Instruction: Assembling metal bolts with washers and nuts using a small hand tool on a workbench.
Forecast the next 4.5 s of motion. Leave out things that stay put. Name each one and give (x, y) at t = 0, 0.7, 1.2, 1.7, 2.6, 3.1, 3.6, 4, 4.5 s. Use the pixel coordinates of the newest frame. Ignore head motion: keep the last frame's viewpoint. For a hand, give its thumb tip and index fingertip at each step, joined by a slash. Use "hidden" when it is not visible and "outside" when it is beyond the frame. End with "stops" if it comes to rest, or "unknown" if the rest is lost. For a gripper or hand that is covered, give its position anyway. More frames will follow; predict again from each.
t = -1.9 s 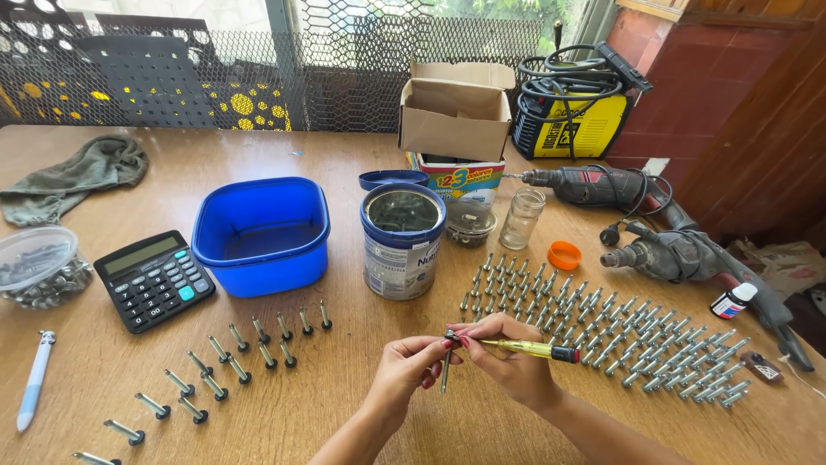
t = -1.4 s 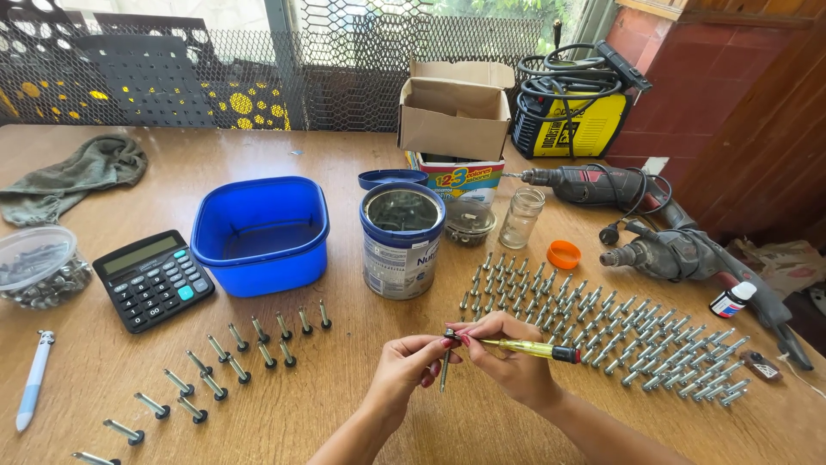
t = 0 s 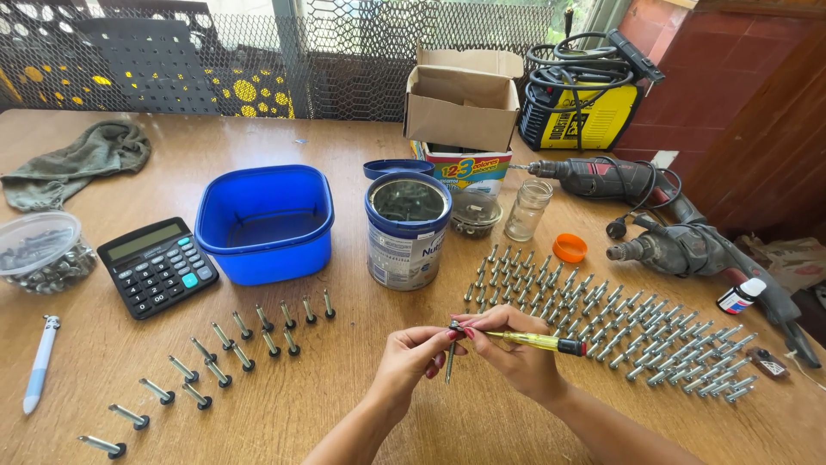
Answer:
yellow-handled screwdriver: (530, 340) (529, 339) (518, 324) (491, 358) (514, 329) (483, 201) (438, 178) (424, 191) (411, 209)
metal bolt with black washer: (452, 353) (451, 349) (432, 321) (445, 327) (468, 290) (439, 232) (416, 186) (410, 206) hidden
left hand: (453, 333)/(463, 336) (452, 331)/(462, 334) (430, 309)/(438, 306) (444, 322)/(450, 315) (381, 321)/(378, 299) (367, 322)/(369, 299) (334, 302)/(333, 280) (308, 292)/(305, 269) (306, 290)/(303, 269)
right hand: (473, 335)/(472, 332) (470, 333)/(474, 333) (469, 325)/(464, 317) (450, 348)/(438, 329) (470, 312)/(464, 303) (446, 194)/(450, 187) (418, 177)/(422, 168) (407, 191)/(409, 189) (426, 204)/(401, 206)

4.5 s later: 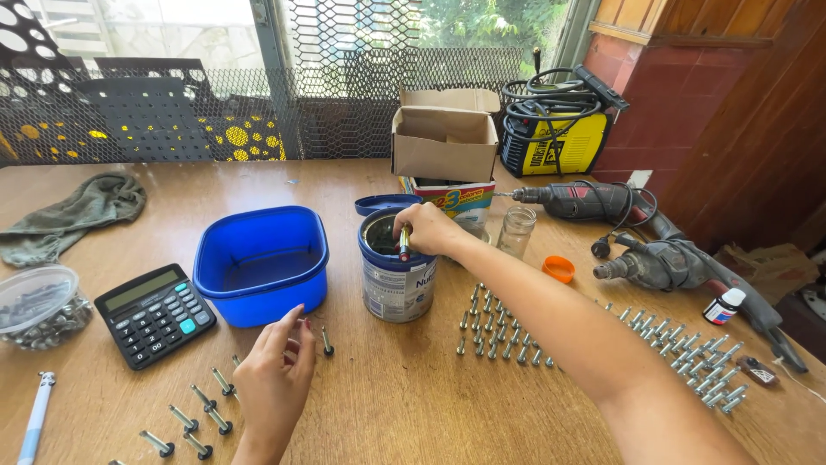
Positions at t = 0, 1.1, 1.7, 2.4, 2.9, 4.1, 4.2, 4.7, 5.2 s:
yellow-handled screwdriver: (404, 242) (467, 352) (503, 361) (484, 393) (509, 370) (514, 378) (513, 379) (515, 384) (516, 387)
metal bolt with black washer: (325, 341) hidden (435, 347) (449, 391) (439, 383) (443, 393) stops
left hand: (306, 327)/(303, 307) (324, 352)/(334, 348) (411, 355)/(411, 346) (449, 381)/(460, 384) (439, 367)/(446, 368) (441, 371)/(455, 378) stops
right hand: (418, 236)/(395, 239) (435, 330)/(433, 325) (459, 354)/(453, 337) (458, 374)/(446, 364) (475, 351)/(459, 336) (461, 376)/(462, 370) (460, 376)/(460, 368) (462, 379)/(463, 373) (460, 379)/(464, 376)

